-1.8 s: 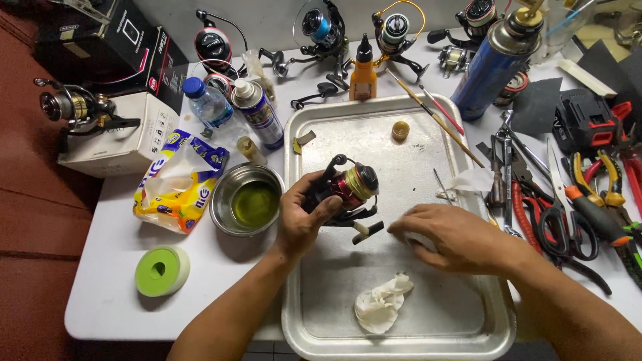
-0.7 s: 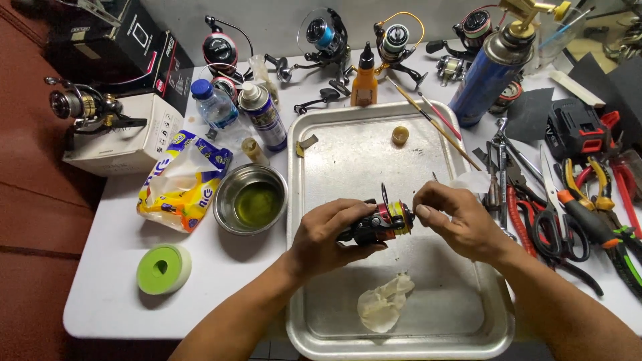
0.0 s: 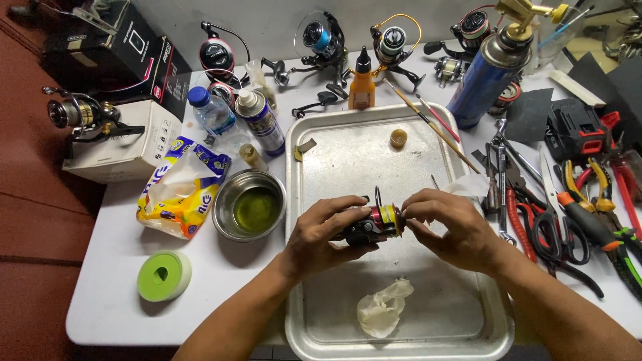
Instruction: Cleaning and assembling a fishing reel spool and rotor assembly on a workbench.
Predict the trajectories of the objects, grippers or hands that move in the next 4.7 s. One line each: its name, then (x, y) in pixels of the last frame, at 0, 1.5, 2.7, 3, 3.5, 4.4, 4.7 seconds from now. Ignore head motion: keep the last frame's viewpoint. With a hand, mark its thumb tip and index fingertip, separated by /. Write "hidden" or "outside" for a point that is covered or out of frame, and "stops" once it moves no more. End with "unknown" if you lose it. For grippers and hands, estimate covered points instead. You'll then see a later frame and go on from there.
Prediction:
right hand: (410, 221)/(398, 217) (409, 222)/(405, 227) (410, 229)/(404, 217) (409, 226)/(404, 226) (409, 227)/(403, 215) (410, 225)/(406, 216) (410, 222)/(409, 229)

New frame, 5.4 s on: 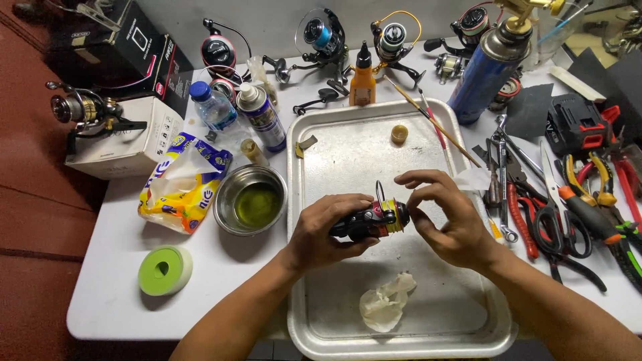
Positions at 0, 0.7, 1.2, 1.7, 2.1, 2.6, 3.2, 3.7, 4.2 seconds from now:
right hand: (411, 209)/(409, 210) (408, 208)/(405, 203) (408, 207)/(403, 208) (406, 211)/(402, 200) (406, 211)/(401, 214) (405, 211)/(402, 204) (399, 229)/(397, 189) (393, 241)/(391, 198) (404, 222)/(400, 215)

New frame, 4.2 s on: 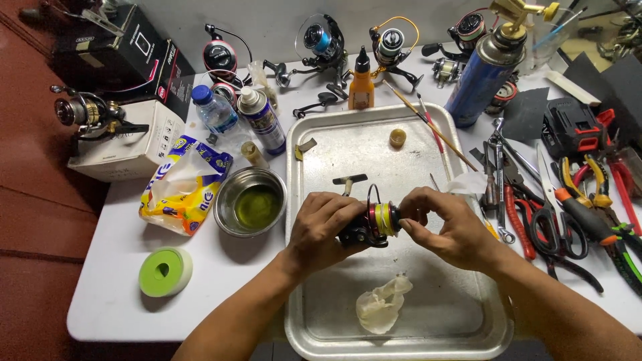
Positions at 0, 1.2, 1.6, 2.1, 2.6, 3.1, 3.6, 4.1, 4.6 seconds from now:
black spinning reel body: (354, 227) (363, 229) (359, 232) (356, 229) (355, 230) (332, 210) (335, 209) (346, 231) (345, 249)
red spool with yellow line: (382, 219) (385, 221) (384, 224) (384, 220) (386, 218) (450, 185) (449, 182) (439, 194) (421, 216)
left hand: (375, 237)/(369, 204) (378, 241)/(372, 205) (375, 241)/(371, 207) (378, 238)/(374, 203) (380, 241)/(370, 197) (351, 233)/(342, 179) (345, 217)/(350, 178) (359, 213)/(372, 207) (363, 251)/(366, 211)
right hand: (404, 224)/(400, 217) (407, 222)/(404, 216) (410, 217)/(395, 225) (408, 219)/(395, 215) (398, 234)/(392, 195) (473, 159)/(429, 172) (461, 156)/(421, 182) (446, 157)/(420, 198) (414, 181)/(406, 221)

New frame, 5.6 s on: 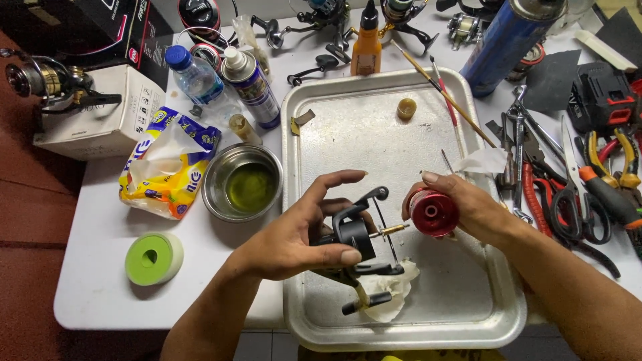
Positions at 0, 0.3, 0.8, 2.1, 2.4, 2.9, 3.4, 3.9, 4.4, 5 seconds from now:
black spinning reel body: (343, 244) (335, 209) (340, 203) (337, 232) stops
red spool with yellow line: (433, 214) (440, 221) (432, 231) (399, 223) (389, 215) (382, 203) (381, 203) (351, 202) (358, 191) (322, 187)
black drag knob: hidden hidden hidden hidden hidden (403, 207) (403, 204) (422, 207) (420, 210) (395, 195)
left hand: (353, 258)/(362, 179) (347, 211)/(345, 163) (349, 201)/(343, 164) (407, 252)/(395, 197) (395, 239)/(382, 186) (368, 215)/(369, 173) (369, 220)/(367, 173) (330, 179)/(367, 167) (333, 174)/(362, 155) (300, 162)/(347, 160)
right hand: (426, 175)/(403, 213) (428, 179)/(406, 216) (424, 193)/(399, 219) (406, 188)/(383, 217) (408, 188)/(384, 212) (410, 215)/(407, 193) (413, 211)/(408, 204) (433, 208)/(423, 207) (432, 210)/(422, 209) (405, 200)/(400, 194)

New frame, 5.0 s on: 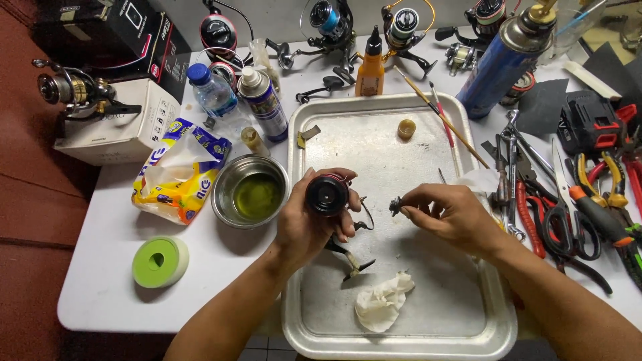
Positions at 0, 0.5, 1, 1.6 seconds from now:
red spool with yellow line: (327, 195) (350, 197) (341, 190) (327, 181)
left hand: (308, 170)/(352, 170) (322, 179)/(353, 181) (310, 171)/(344, 173) (298, 164)/(331, 168)
right hand: (405, 209)/(400, 204) (403, 209)/(403, 205) (412, 206)/(412, 201) (397, 226)/(384, 209)

